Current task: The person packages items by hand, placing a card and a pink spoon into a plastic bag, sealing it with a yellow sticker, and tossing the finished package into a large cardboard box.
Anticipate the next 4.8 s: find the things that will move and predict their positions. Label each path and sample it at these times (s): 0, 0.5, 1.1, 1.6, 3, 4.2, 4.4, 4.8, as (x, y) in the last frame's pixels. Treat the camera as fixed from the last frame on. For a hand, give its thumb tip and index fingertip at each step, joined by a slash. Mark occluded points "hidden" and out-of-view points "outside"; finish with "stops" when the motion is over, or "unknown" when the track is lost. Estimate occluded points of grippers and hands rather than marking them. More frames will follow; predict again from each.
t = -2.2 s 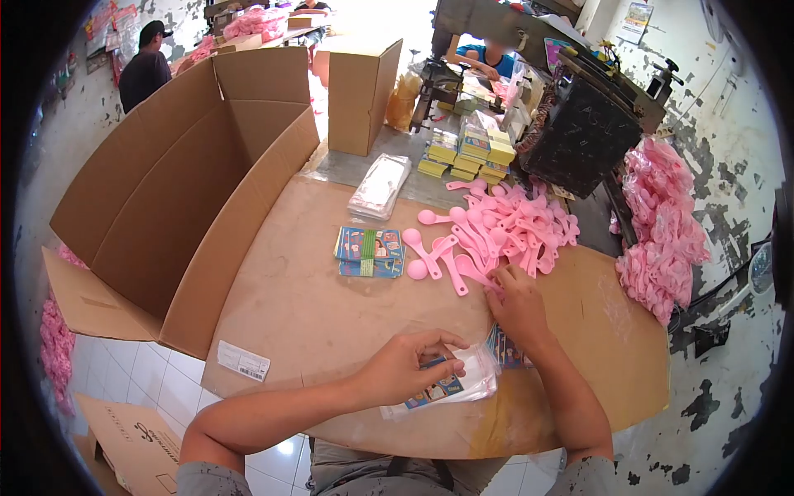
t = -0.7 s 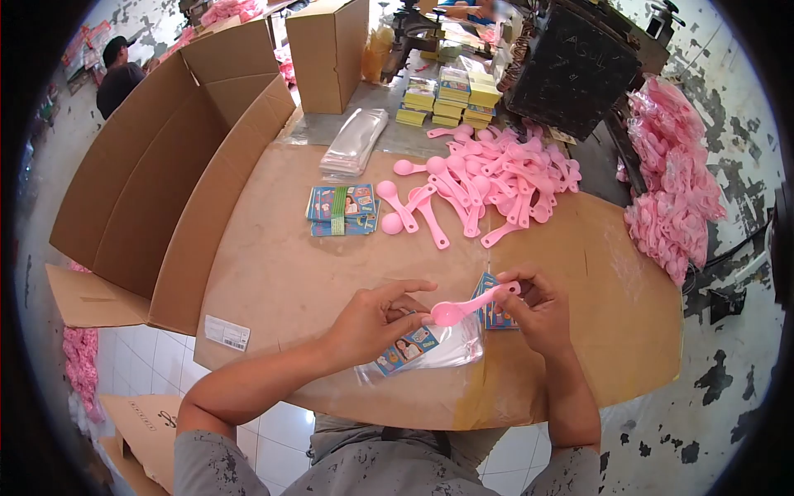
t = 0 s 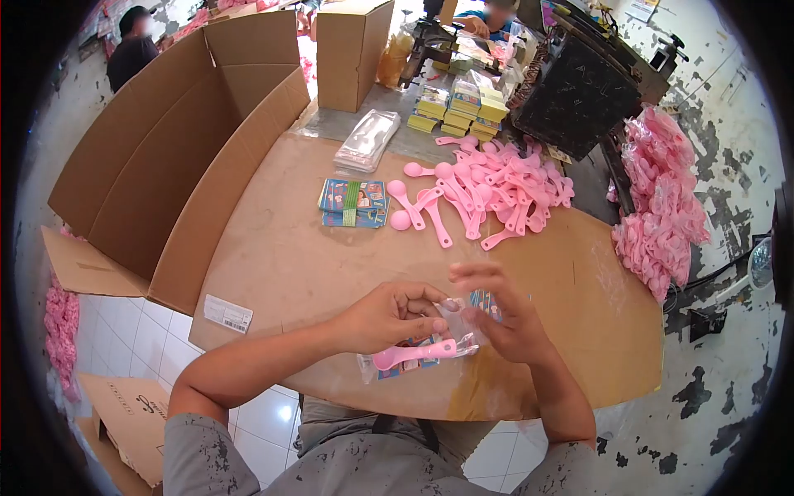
clear plastic bag: (416, 350) (442, 325) (434, 348) (431, 345) (452, 327) hidden hidden hidden
blue printed card with yellow back: (408, 362) (418, 360) (430, 356) (432, 352) (451, 329) hidden hidden hidden
pink plastic spoon: (413, 353) (456, 313) hidden hidden hidden hidden hidden hidden
blue printed card with yellow back: hidden hidden hidden (517, 309) hidden (512, 306) (512, 301) (475, 316)
left hand: (442, 327)/(452, 313) (444, 330)/(463, 288) (435, 329)/(453, 284) (431, 317)/(449, 292) (432, 305)/(446, 294) (432, 316)/(433, 293) (428, 320)/(430, 299) (427, 316)/(436, 291)
right hand: (465, 313)/(458, 306) (491, 301)/(491, 291) (461, 298)/(464, 281) (623, 292)/(623, 281) (480, 305)/(471, 299) (520, 305)/(525, 289) (523, 301)/(528, 291) (486, 313)/(485, 297)

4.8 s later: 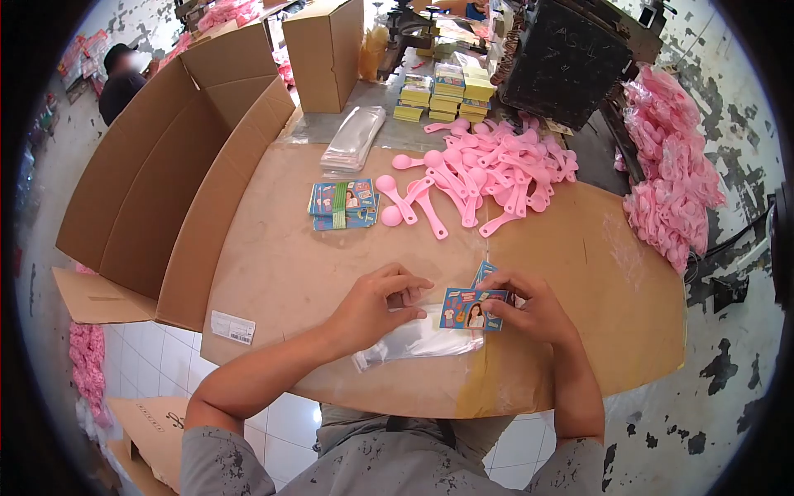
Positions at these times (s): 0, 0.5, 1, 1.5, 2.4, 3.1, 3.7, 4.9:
clear plastic bag: (412, 335) (397, 322) (396, 330) (413, 342) (398, 325) (403, 345) (414, 320) (415, 329)
blue printed card with yellow back: (473, 310) (464, 313) (476, 280) (436, 318) (406, 312) (401, 353) hidden (416, 333)
pink plastic spoon: (429, 210) (429, 210) (429, 210) (429, 210) (475, 268) (399, 341) (432, 308) hidden
left hand: (423, 313)/(431, 287) (413, 288)/(413, 280) (420, 298)/(421, 274) (429, 322)/(435, 290) (418, 296)/(422, 271) (425, 317)/(444, 301) (429, 328)/(442, 281) (415, 307)/(428, 284)
right hand: (485, 306)/(482, 288) (480, 313)/(470, 305) (495, 283)/(493, 264) (459, 303)/(459, 294) (501, 258)/(493, 255) (475, 287)/(451, 232) (459, 302)/(458, 285) (642, 272)/(648, 248)

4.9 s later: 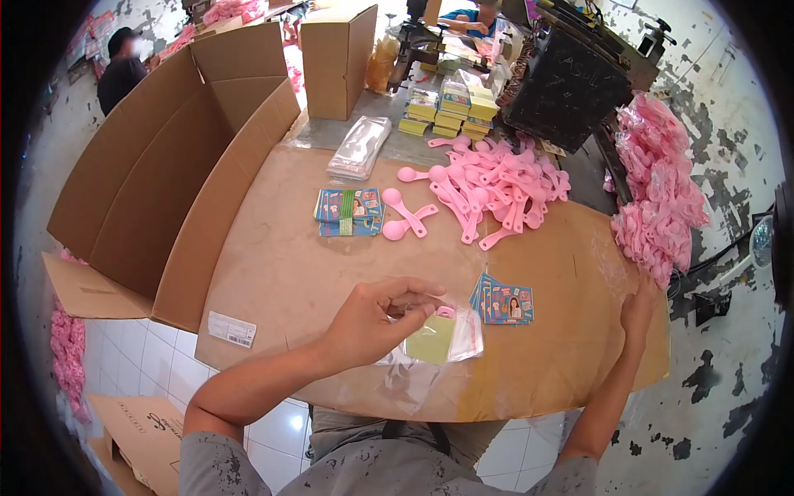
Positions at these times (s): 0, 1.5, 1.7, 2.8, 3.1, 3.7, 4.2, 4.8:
clear plastic bag: (428, 334) (449, 326) (448, 324) (445, 314) (441, 293) hidden hidden hidden
blue printed card with yellow back: (429, 337) (449, 327) (448, 326) (445, 317) (442, 296) hidden hidden hidden
clear plastic bag: hidden hidden hidden hidden (423, 345) (428, 336) (431, 330) (422, 329)
blue printed card with yellow back: (512, 305) (512, 305) (512, 305) (512, 305) (512, 305) (516, 304) (507, 303) (483, 310)
left hand: (428, 313)/(439, 292) (428, 304)/(435, 292) (422, 303)/(432, 293) (431, 307)/(436, 284) (411, 285)/(414, 278) (419, 324)/(421, 300) (430, 321)/(428, 304) (424, 307)/(424, 297)
right hand: (628, 286)/(635, 264) (479, 299)/(473, 294) (483, 304)/(474, 295) (470, 309)/(460, 285) (483, 291)/(476, 263) (513, 298)/(516, 287) (507, 296)/(510, 287) (493, 318)/(478, 309)

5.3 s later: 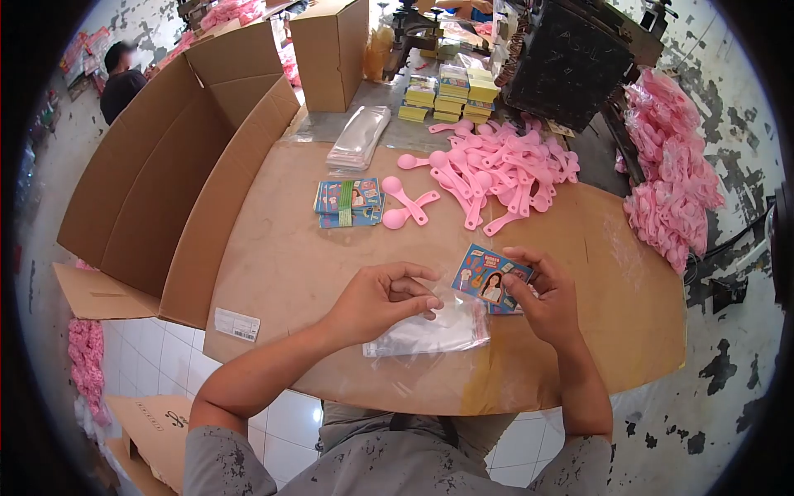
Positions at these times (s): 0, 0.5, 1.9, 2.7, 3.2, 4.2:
clear plastic bag: (413, 320) (416, 339) (415, 324) (417, 324) (417, 341) (436, 323)
blue printed card with yellow back: (491, 277) (456, 300) (421, 331) (429, 325) (422, 347) (437, 324)
pink plastic spoon: (474, 206) (474, 206) (416, 320) hidden hidden hidden
left hand: (432, 303)/(435, 281) (435, 311)/(446, 281) (427, 288)/(437, 280) (433, 312)/(448, 284) (432, 321)/(441, 276) (427, 286)/(438, 261)
right hand: (505, 278)/(502, 253) (469, 286)/(469, 266) (468, 280)/(462, 258) (462, 290)/(466, 276) (451, 287)/(448, 272) (527, 284)/(524, 255)

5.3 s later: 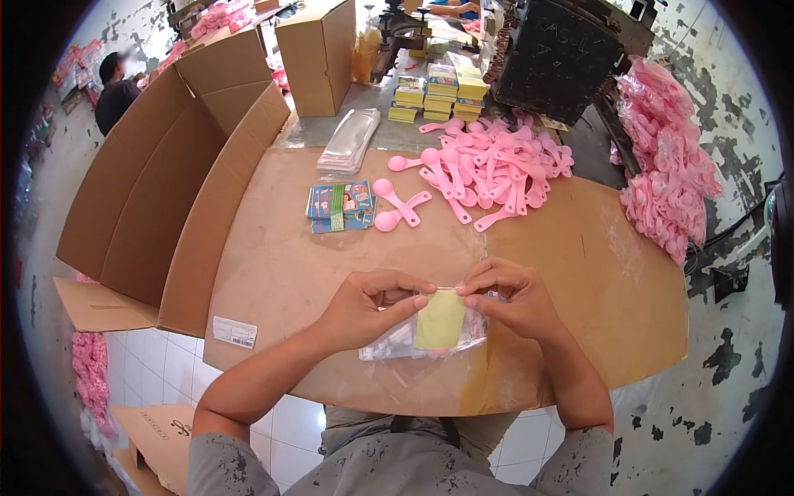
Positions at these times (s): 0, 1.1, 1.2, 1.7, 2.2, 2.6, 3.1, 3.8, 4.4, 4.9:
clear plastic bag: (440, 319) (164, 153) (153, 175) hidden hidden hidden hidden hidden hidden hidden
blue printed card with yellow back: (440, 320) (164, 156) (153, 176) hidden hidden hidden hidden hidden hidden hidden
clear plastic bag: (416, 340) (416, 340) (416, 340) (424, 321) (399, 326) (398, 321) (383, 321) (384, 318) (400, 339) (390, 334)
blue printed card with yellow back: (512, 293) (512, 293) (512, 291) (515, 278) (475, 297) (471, 293) (399, 311) (398, 310) (399, 346) (402, 347)
pink plastic spoon: (396, 202) (396, 202) (396, 202) (396, 202) (396, 202) (396, 202) (396, 202) (469, 250) (428, 313) (418, 329)
left hand: (419, 300)/(432, 288) (269, 202)/(291, 174) (389, 261)/(391, 243) (426, 309)/(428, 293) (415, 286)/(418, 275) (424, 298)/(429, 272) (411, 287)/(414, 256) (413, 289)/(418, 267) (424, 298)/(433, 295) (423, 312)/(433, 276)
right hand: (471, 301)/(462, 292) (530, 270)/(527, 244) (523, 285)/(521, 260) (527, 274)/(529, 263) (493, 299)/(486, 285) (491, 289)/(485, 266) (429, 269)/(428, 254) (484, 244)/(476, 235) (446, 304)/(432, 245) (443, 317)/(436, 304)

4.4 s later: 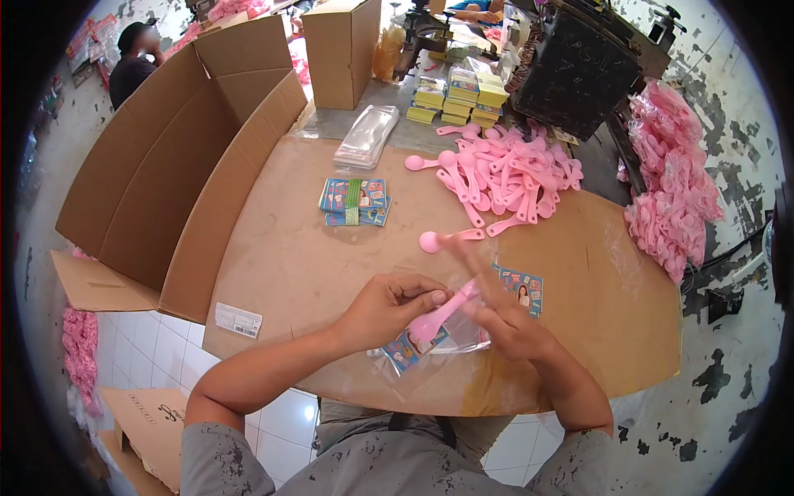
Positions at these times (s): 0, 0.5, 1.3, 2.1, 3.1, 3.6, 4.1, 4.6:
clear plastic bag: (419, 336) (427, 327) (433, 338) (434, 324) (449, 316) stops
blue printed card with yellow back: (413, 343) (419, 344) (432, 346) (434, 330) (449, 316) stops
pink plastic spoon: (443, 312) (435, 328) hidden hidden hidden hidden hidden hidden
left hand: (439, 297)/(447, 295) (441, 311)/(452, 276) (437, 311)/(450, 280) (431, 296)/(440, 265) (436, 296)/(443, 280) (435, 295)/(444, 280) (434, 295)/(448, 280) (426, 281)/(444, 283)
right hand: (464, 304)/(454, 245) (467, 316)/(463, 303) (459, 299)/(460, 276) (644, 284)/(650, 268) (462, 308)/(461, 282) (473, 295)/(471, 286) stops

